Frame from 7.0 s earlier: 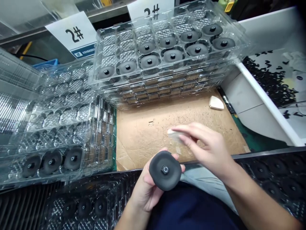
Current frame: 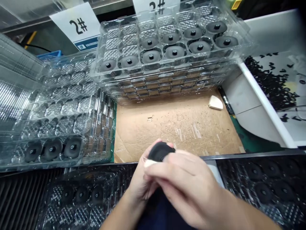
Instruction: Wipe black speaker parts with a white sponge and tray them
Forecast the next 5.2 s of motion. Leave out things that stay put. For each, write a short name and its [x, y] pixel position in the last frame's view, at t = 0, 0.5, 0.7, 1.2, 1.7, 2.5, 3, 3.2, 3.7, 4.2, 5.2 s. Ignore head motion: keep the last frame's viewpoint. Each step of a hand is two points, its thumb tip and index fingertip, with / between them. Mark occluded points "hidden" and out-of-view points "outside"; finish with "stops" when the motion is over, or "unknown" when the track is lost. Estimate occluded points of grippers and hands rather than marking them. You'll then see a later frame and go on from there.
black speaker part: [161, 153] [153, 167] [152, 163] [161, 169] [159, 184] [171, 167] [175, 162] [175, 164] [170, 178] [22, 178] outside
white wedge sponge: [150, 164] [171, 136] stops
left hand: [153, 175]/[162, 141] [135, 166]/[156, 148] [138, 163]/[155, 144] [174, 188]/[142, 145] [166, 208]/[154, 145] [180, 191]/[159, 138] [184, 186]/[168, 134] [187, 187]/[170, 136] [179, 195]/[172, 177] [9, 180]/[35, 181] unknown
right hand: [164, 176]/[149, 171] [173, 137]/[170, 130] [175, 143]/[171, 132] [181, 161]/[178, 149] [166, 190]/[162, 181] [187, 174]/[187, 170] [181, 171]/[181, 169] [183, 170]/[187, 172] [191, 152]/[188, 152] [182, 129]/[179, 127] [170, 136]/[167, 130]

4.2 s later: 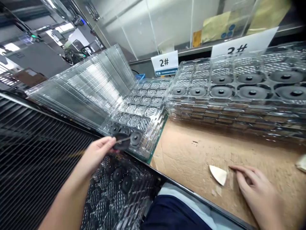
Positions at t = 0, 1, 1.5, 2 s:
black speaker part: [121, 141] [107, 124] hidden hidden
white wedge sponge: [219, 174] [219, 172] [238, 178] [238, 178]
right hand: [238, 172]/[231, 167] [217, 171]/[214, 162] outside unknown

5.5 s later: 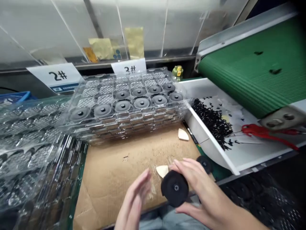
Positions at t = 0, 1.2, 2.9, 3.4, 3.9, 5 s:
white wedge sponge: [162, 171] [162, 171] outside [135, 213] [145, 188] outside
black speaker part: [175, 188] [143, 205] [136, 228] hidden hidden [121, 221]
left hand: [137, 198]/[143, 174] [143, 216]/[134, 188] outside/[141, 198] unknown
right hand: [174, 211]/[177, 165] [152, 206]/[144, 196] outside [148, 225]/outside [151, 201]/[139, 195] outside

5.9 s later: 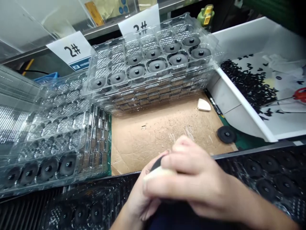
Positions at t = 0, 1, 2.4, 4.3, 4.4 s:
white wedge sponge: [155, 175] [146, 155] [151, 153] [158, 143] [165, 145]
black speaker part: [158, 165] hidden [148, 161] [148, 172] [146, 170]
right hand: [170, 178]/[151, 184] [164, 168]/[150, 160] [163, 163]/[152, 154] [161, 143]/[152, 139] [167, 146]/[160, 141]

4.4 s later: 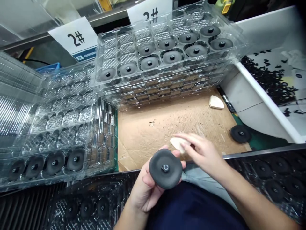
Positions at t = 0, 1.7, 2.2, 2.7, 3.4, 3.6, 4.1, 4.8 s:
white wedge sponge: [178, 143] [177, 143] [182, 154] [169, 160] [165, 170] [185, 167] [184, 157] [167, 183]
black speaker part: [165, 169] [180, 191] [178, 177] [173, 173] [165, 168] [158, 167] [152, 163] [156, 161]
left hand: [149, 181]/[165, 150] [175, 182]/[190, 169] [175, 181]/[185, 160] unknown
right hand: [181, 144]/[172, 139] [185, 145]/[172, 146] [194, 161]/[178, 154] [190, 160]/[167, 167] [188, 169]/[174, 154] [187, 166]/[176, 160] [184, 156]/[174, 153] [166, 177]/[152, 174]

